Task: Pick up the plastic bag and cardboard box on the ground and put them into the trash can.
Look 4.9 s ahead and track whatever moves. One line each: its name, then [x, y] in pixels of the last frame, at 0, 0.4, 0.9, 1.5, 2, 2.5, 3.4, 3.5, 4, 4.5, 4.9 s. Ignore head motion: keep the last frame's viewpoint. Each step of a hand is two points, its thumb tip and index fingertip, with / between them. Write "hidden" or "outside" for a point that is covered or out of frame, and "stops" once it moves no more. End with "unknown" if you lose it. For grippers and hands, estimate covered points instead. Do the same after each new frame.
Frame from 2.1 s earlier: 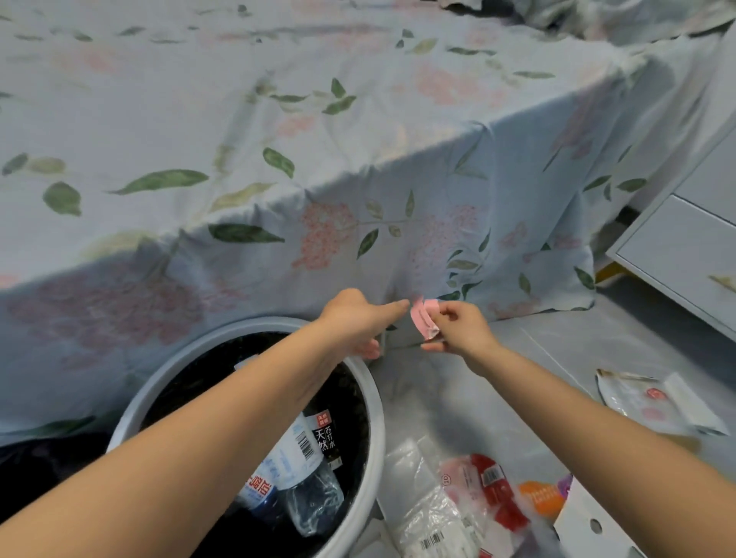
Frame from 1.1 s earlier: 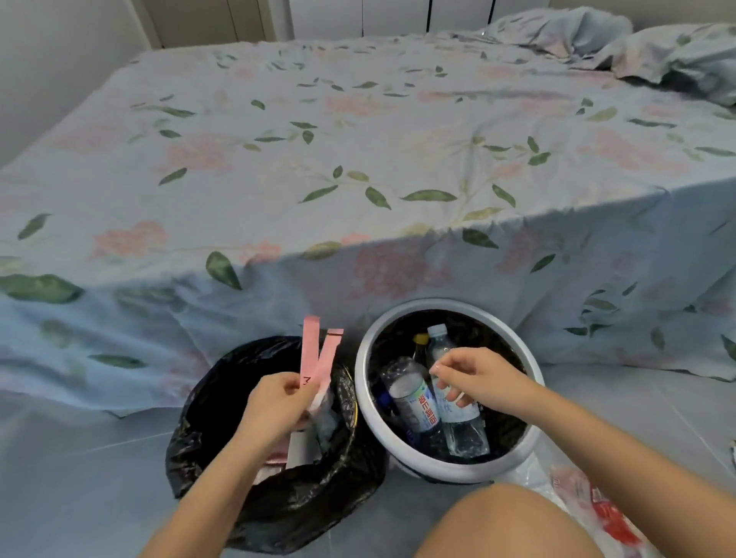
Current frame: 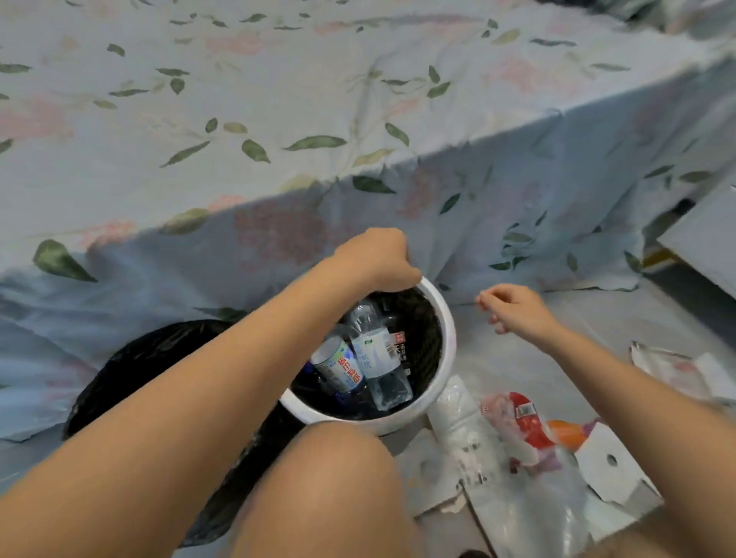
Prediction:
red and clear plastic wrapper: [517, 423] [517, 423] [512, 424] [534, 357] [528, 308] [520, 338] [506, 343] [507, 338] [552, 293] [546, 265] [521, 238]
white plastic bag with barcode label: [481, 463] [481, 463] [481, 463] [481, 463] [481, 463] [481, 463] [493, 452] [508, 441] [608, 235] [533, 316] [519, 297]
left hand: [412, 270]/[406, 273] [506, 344]/[499, 346] [507, 359]/[502, 352] [525, 348]/[516, 344] [509, 314]/[516, 310] [523, 326]/[505, 329] [504, 341]/[493, 333] [507, 334]/[496, 328] [552, 285]/[534, 285] [528, 254]/[525, 252] [507, 229]/[467, 203]
right hand: [478, 296]/[476, 308] [526, 389]/[523, 373] [514, 418]/[536, 401] [542, 354]/[541, 351] [535, 315]/[540, 298] [520, 354]/[529, 336] [486, 440]/[484, 434] [494, 411]/[491, 402] [598, 268]/[597, 251] [612, 211]/[554, 252] [517, 264]/[515, 245]

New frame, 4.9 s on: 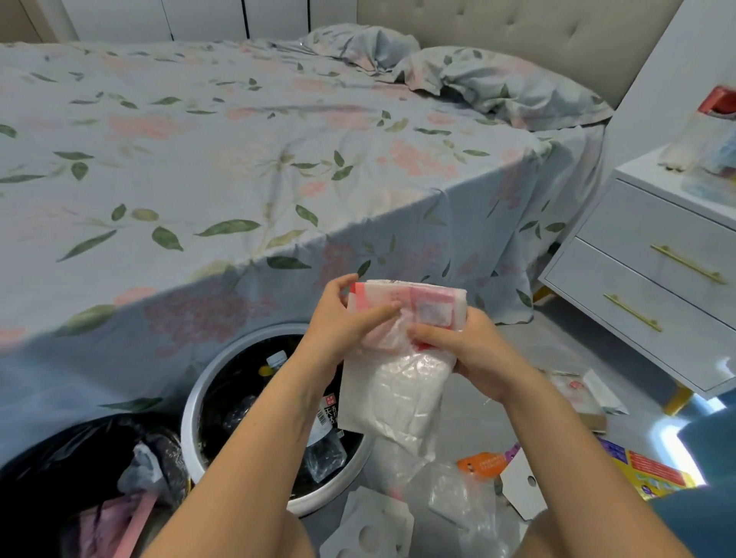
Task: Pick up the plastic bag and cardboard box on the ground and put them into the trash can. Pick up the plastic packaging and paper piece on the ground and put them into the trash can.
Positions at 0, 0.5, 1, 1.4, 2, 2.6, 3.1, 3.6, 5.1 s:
red and clear plastic wrapper: [408, 313] [353, 314] [239, 339] [163, 443] outside outside [149, 533] stops
white plastic bag with barcode label: [399, 374] [334, 329] [274, 341] [132, 452] [71, 543] [147, 528] outside stops
white cardboard tray with two round holes: [363, 534] [363, 534] [363, 534] [363, 534] [363, 534] [363, 534] [363, 534] [363, 534] [413, 431]
left hand: [399, 304]/[367, 280] [316, 266]/[357, 322] [295, 332]/[294, 328] [121, 421]/[120, 397] [84, 521]/[61, 542] [120, 532]/[121, 512] [189, 380]/[165, 385] [408, 371]/[402, 369] [404, 416]/[401, 403]
right hand: [409, 334]/[407, 316] [368, 321]/[357, 290] [311, 325]/[305, 303] [179, 427]/[182, 399] [150, 474]/[172, 473] [224, 468]/[228, 462] [313, 409]/[312, 405] [413, 458]/[410, 441] [417, 413]/[416, 404]

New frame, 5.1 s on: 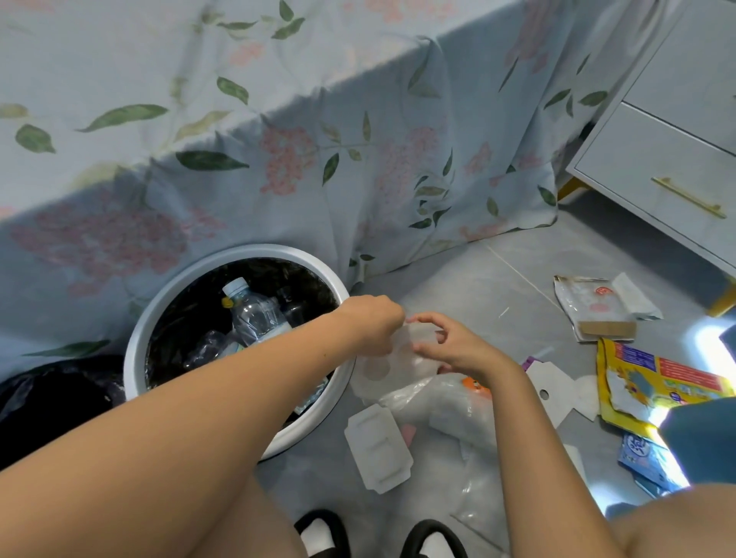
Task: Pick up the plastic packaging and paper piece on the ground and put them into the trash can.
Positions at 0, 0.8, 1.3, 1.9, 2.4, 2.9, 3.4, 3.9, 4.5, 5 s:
white cardboard tray with two round holes: [397, 359] [408, 352] [432, 292] [225, 248] outside [88, 480] [102, 459] stops
white cardboard tray with square bumps: [378, 448] [378, 441] [461, 362] [344, 278] [216, 325] [181, 324] [216, 320] [208, 330] [24, 437] [70, 497]
left hand: [390, 341]/[387, 327] [402, 339]/[392, 327] [421, 282]/[402, 277] [199, 221]/[193, 233] outside [66, 477]/[71, 478] [78, 404]/[66, 416] [184, 305]/[190, 306] outside/[12, 421] [64, 492]/[46, 500]
right hand: [403, 337]/[406, 327] [368, 450]/[388, 427] [431, 346]/[439, 322] [341, 265]/[359, 264] [224, 312]/[237, 299] [191, 307]/[202, 297] [205, 311]/[226, 302] [180, 326]/[205, 315] [240, 317]/[230, 289] [270, 330]/[263, 317]

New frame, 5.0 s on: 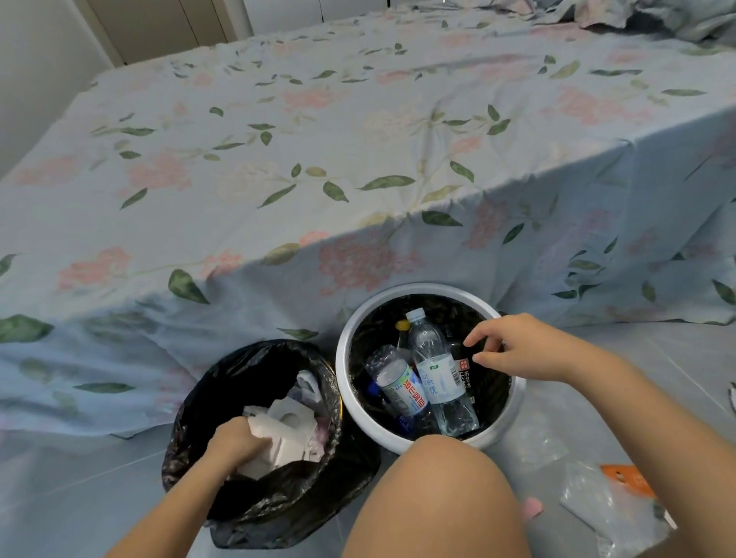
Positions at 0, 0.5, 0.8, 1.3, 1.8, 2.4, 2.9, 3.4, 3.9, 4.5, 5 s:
white cardboard tray with square bumps: [274, 443] [293, 439] stops
clear plastic bag: [534, 439] [534, 439] [534, 439] [534, 439] [519, 450] [589, 389] [601, 381] [610, 387] [593, 380] [621, 346] [603, 303]
clear plastic bag: [606, 503] [606, 503] [606, 503] [606, 503] [606, 503] [606, 503] [606, 503] [598, 495] [599, 503] [677, 356] [636, 304]
left hand: [268, 438]/[254, 440] [419, 301]/[409, 295] [564, 329]/[561, 324] [563, 348]/[551, 350] [569, 330]/[560, 333] [588, 376]/[565, 341] [602, 363]/[585, 350] [601, 359]/[584, 349] [585, 352]/[572, 342] [614, 330]/[589, 330] [594, 283]/[576, 299]
right hand: [472, 354]/[461, 343] [509, 352]/[510, 348] [556, 385]/[578, 390] [551, 426]/[541, 401] [537, 453]/[528, 420] [586, 380]/[589, 370] [641, 397]/[616, 372] [606, 498]/[591, 445] [587, 489]/[594, 476] [682, 325]/[686, 329] [700, 230]/[599, 259]

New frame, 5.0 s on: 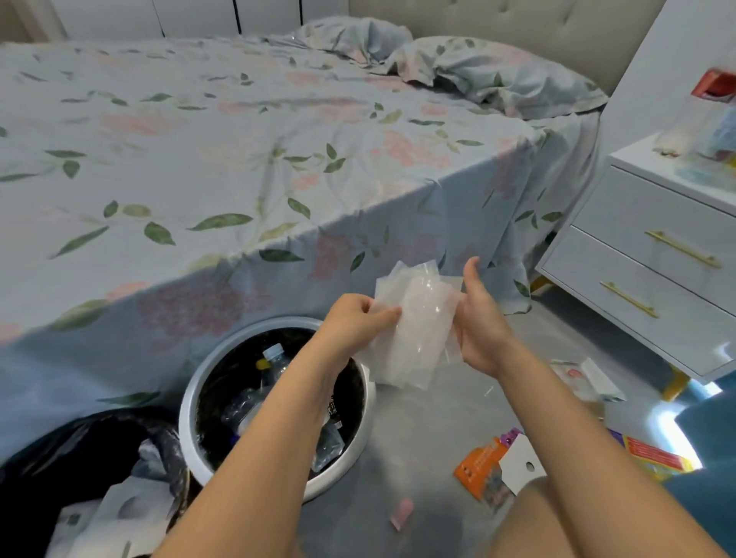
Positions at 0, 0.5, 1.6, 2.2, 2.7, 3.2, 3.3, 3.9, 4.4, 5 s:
clear plastic bag: [408, 324] [253, 347] [114, 540] [115, 515] stops
clear plastic bag: [431, 322] [284, 347] [136, 528] [129, 506] stops
small pink paper scrap: [401, 514] [401, 514] [401, 514] [401, 514] [401, 514] [409, 509] [408, 504] [429, 356] [448, 364] [472, 380]
left hand: [403, 307]/[392, 322] [258, 335]/[257, 328] [72, 523]/[71, 505] [371, 323]/[360, 325] [439, 404]/[427, 400] [420, 393]/[414, 382] [418, 390]/[412, 380] [437, 372]/[421, 365] [461, 359]/[424, 368] [486, 380]/[452, 391]
right hand: [463, 259]/[404, 287] [275, 331]/[271, 308] [259, 425]/[257, 419] [385, 378]/[388, 371] [404, 503]/[405, 477] [408, 505]/[409, 508] [410, 499]/[407, 495] [430, 355]/[430, 356] [468, 409]/[483, 421] [503, 447]/[550, 473]

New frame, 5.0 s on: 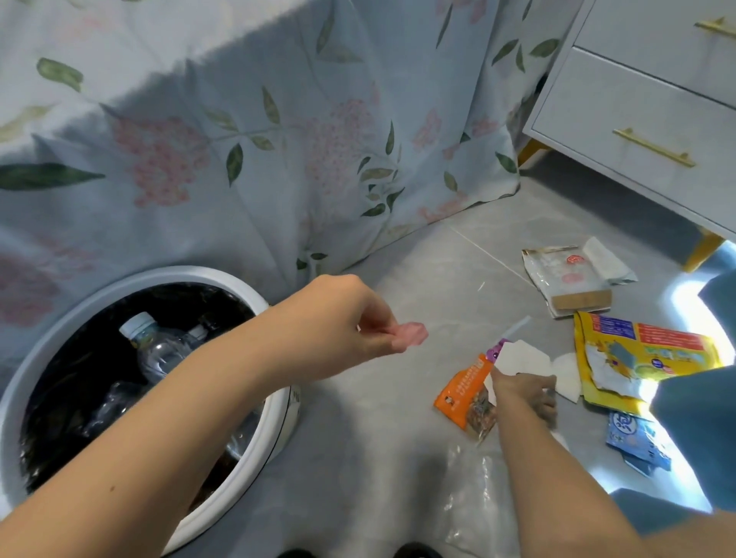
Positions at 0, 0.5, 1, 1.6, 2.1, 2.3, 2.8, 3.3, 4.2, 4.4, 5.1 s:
small pink paper scrap: [409, 335] [389, 335] [339, 290] [325, 274] [349, 294] [351, 290] [317, 274] [221, 200] outside outside hidden
white cardboard piece with one hole: [521, 368] [485, 363] [372, 277] [353, 291] [365, 313] [364, 311] [340, 293] [288, 216] [63, 321] outside outside
small purple wrapper: [496, 351] [496, 351] [496, 351] [496, 351] [463, 346] [467, 342] [444, 310] [274, 26] outside hidden outside
left hand: [433, 330]/[380, 357] [409, 334]/[379, 342] [359, 284]/[330, 234] [348, 262]/[314, 292] [363, 283]/[311, 310] [369, 275]/[314, 305] [338, 259]/[287, 288] [244, 168]/[256, 243] outside outside outside
right hand: [490, 366]/[547, 385] [483, 357]/[508, 365] [392, 269]/[383, 263] [369, 271]/[353, 255] [458, 337]/[484, 326] [455, 349]/[473, 328] [451, 303]/[454, 313] [340, 38]/[339, 44] [8, 302]/[91, 227] outside [114, 437]/[111, 423]

